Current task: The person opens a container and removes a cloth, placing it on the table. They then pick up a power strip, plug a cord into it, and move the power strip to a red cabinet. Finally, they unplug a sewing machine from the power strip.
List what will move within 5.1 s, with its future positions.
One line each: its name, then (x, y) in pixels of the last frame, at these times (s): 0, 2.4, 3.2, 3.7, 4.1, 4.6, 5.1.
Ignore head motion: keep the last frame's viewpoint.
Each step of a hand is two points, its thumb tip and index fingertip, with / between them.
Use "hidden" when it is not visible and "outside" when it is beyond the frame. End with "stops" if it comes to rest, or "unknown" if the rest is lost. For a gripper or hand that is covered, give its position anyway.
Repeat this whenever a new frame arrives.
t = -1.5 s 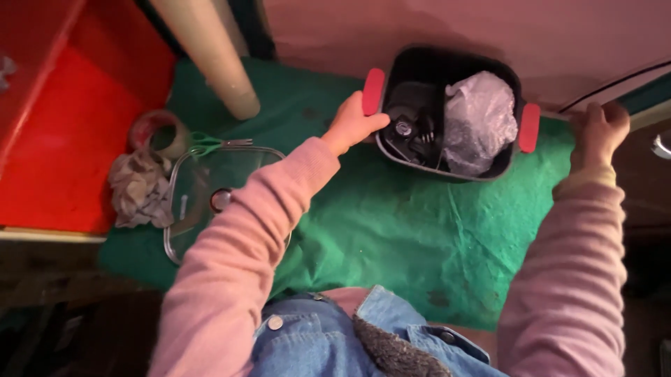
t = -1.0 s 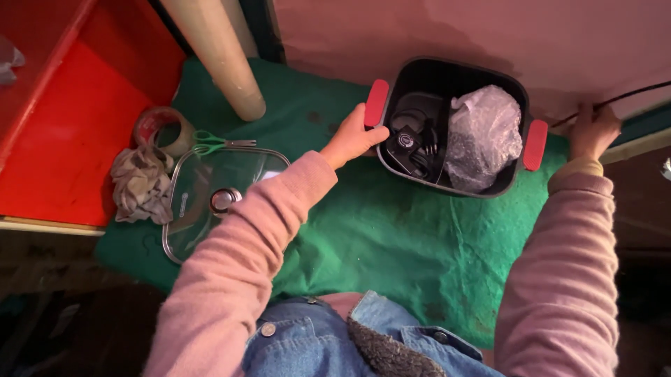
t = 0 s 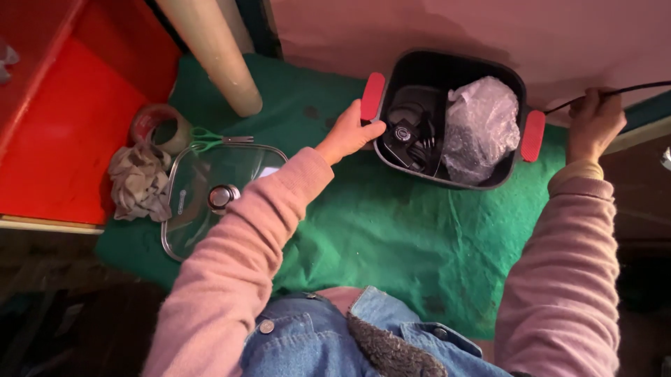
black electric pot with red handles: (451, 119) (439, 109) (424, 106) (69, 271) stops
black power cord with plug: (592, 96) hidden hidden (297, 134) (110, 177) (73, 240) (52, 96)
left hand: (383, 126)/(375, 110) (367, 119)/(359, 101) (364, 114)/(352, 99) (305, 161)/(273, 104) (141, 181)/(111, 158) (97, 255)/(47, 238) (168, 63)/(190, 55)

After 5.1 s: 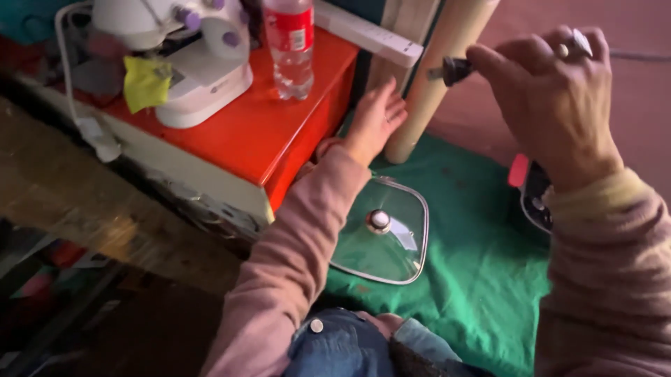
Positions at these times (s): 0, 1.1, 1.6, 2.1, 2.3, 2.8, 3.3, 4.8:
black power cord with plug: (456, 70) (465, 68) (473, 38) (420, 11) (413, 15) (407, 28) (409, 33) (404, 37)
white power strip: (359, 29) (340, 33) (359, 12) (372, 8) (376, 9) (375, 18) (378, 19) (374, 29)
left hand: (390, 85)/(394, 84) (384, 54)/(380, 53) (394, 45)/(389, 37) (397, 43)/(390, 30) (398, 45)/(390, 28) (394, 55)/(388, 38) (394, 61)/(389, 43) (391, 66)/(387, 48)
right hand: (506, 75)/(483, 67) (509, 64)/(487, 49) (513, 48)/(495, 33) (452, 7)/(443, 4) (443, 13)/(436, 7) (441, 27)/(428, 19) (444, 32)/(429, 23) (426, 34)/(433, 28)

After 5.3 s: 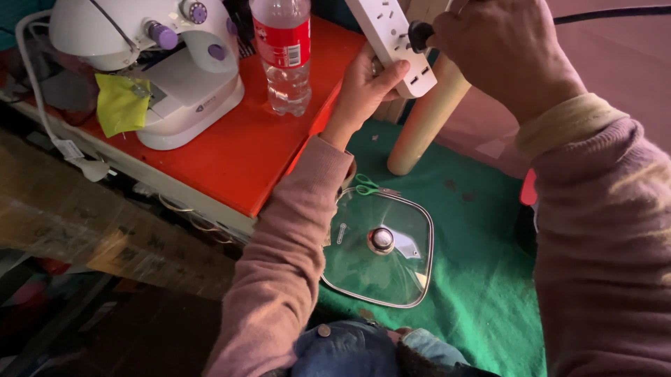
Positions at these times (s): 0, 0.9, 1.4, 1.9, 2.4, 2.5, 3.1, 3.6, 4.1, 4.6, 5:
black power cord with plug: (419, 37) (414, 41) (408, 39) (412, 32) (470, 61) stops
white power strip: (386, 25) (388, 28) (387, 28) (389, 27) (381, 19) (378, 16) (384, 29) (386, 54) (388, 57) (387, 54) (383, 47)
long roll of plastic wrap: (431, 108) (431, 108) (431, 108) (431, 108) (431, 108) (487, 81) (574, 87) (566, 91) (570, 91) (581, 91) (579, 90)
left hand: (402, 66)/(400, 43) (404, 69)/(400, 43) (404, 69)/(400, 44) (405, 59)/(401, 40) (410, 50)/(402, 33) (412, 51)/(403, 36) (440, 66)/(432, 58) (441, 86)/(431, 79) (440, 93)/(430, 85) (438, 91)/(428, 82) (434, 85)/(424, 77)
right hand: (438, 41)/(460, 37) (450, 34)/(446, 31) (445, 29)/(453, 29) (449, 16)/(448, 16) (443, 98)/(517, 45) (432, 107)/(488, 58) (497, 115)/(551, 83) (495, 117)/(539, 87) (490, 127)/(557, 90) (497, 129)/(553, 98) (501, 125)/(550, 100)

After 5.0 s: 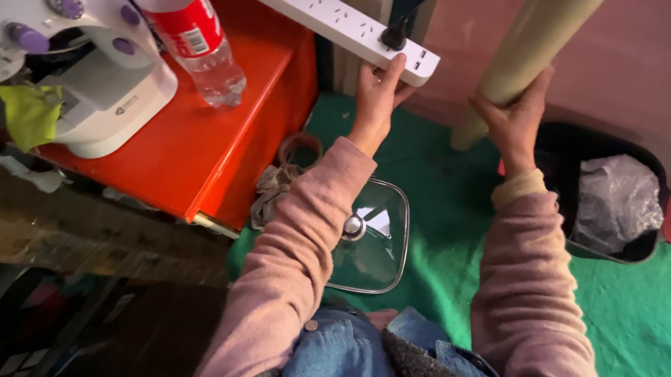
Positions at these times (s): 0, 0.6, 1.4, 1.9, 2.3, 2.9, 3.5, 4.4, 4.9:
white power strip: (344, 23) (344, 20) (326, 56) (317, 57) (316, 38) (396, 78) (401, 67) (380, 78) (362, 88)
long roll of plastic wrap: (521, 61) (529, 62) (528, 19) stops
left hand: (400, 60)/(393, 51) (398, 58)/(392, 50) (402, 91)/(400, 81) (405, 104)/(393, 84) outside outside outside outside (329, 73)/(310, 46)
right hand: (475, 98)/(524, 65) (493, 84)/(546, 48) (423, 107)/(410, 91) (428, 104)/(418, 85) (451, 100)/(433, 78) (478, 149)/(466, 119) (491, 149)/(489, 126) (458, 135)/(456, 122) (431, 144)/(422, 130)

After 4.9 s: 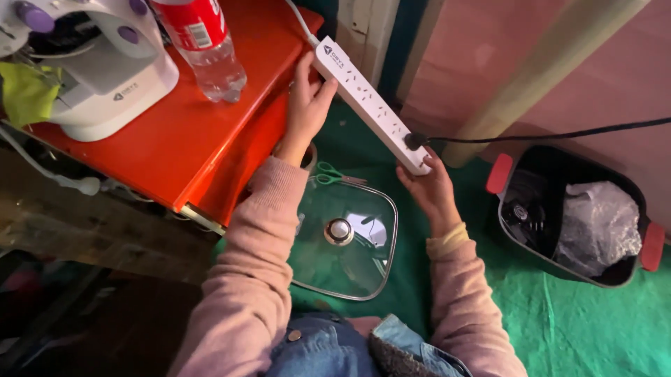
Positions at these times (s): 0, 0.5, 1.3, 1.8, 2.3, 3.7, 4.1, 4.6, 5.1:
white power strip: (372, 105) (377, 88) (368, 69) (346, 67) (289, 139) (289, 139) (289, 139) (289, 139) hidden
white and purple sewing machine: (73, 44) (73, 44) (73, 44) (73, 44) (73, 44) (171, 83) (256, 52) (262, 35) (262, 35)
clear plastic bottle with red label: (196, 26) (196, 26) (196, 26) (196, 26) (196, 26) (249, 13) outside outside hidden
white plug with cord: (89, 185) (89, 185) (89, 185) (89, 185) (89, 185) (89, 185) (89, 185) (49, 193) (8, 201)
left hand: (333, 79)/(316, 50) (324, 140)/(307, 109) (254, 206)/(248, 185) (70, 271)/(54, 256) (12, 242)/outside (111, 174)/outside (182, 166)/(47, 98) (17, 191)/outside (9, 201)/outside
right hand: (427, 157)/(419, 142) (421, 143)/(432, 122) (411, 125)/(431, 107) (390, 119)/(404, 100) (372, 190)/(383, 165) (239, 70)/(261, 35) (276, 54)/(289, 19) (256, 71)/(277, 14) (192, 70)/(200, 35)

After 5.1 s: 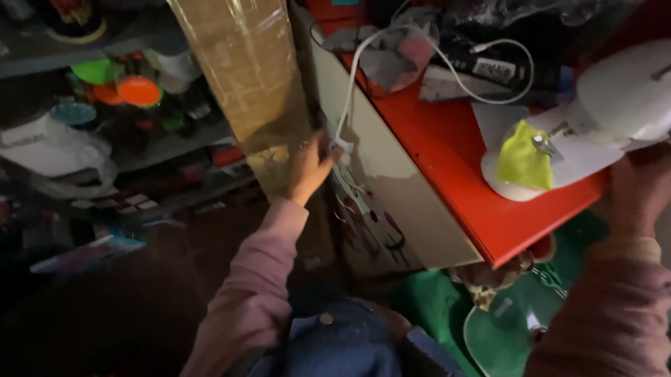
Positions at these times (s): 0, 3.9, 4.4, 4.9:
white plug with cord: (341, 150) (355, 101) (383, 63) (367, 18)
left hand: (338, 150)/(323, 129) (350, 87)/(353, 77) (377, 55)/(384, 52) (362, 28)/(363, 42)

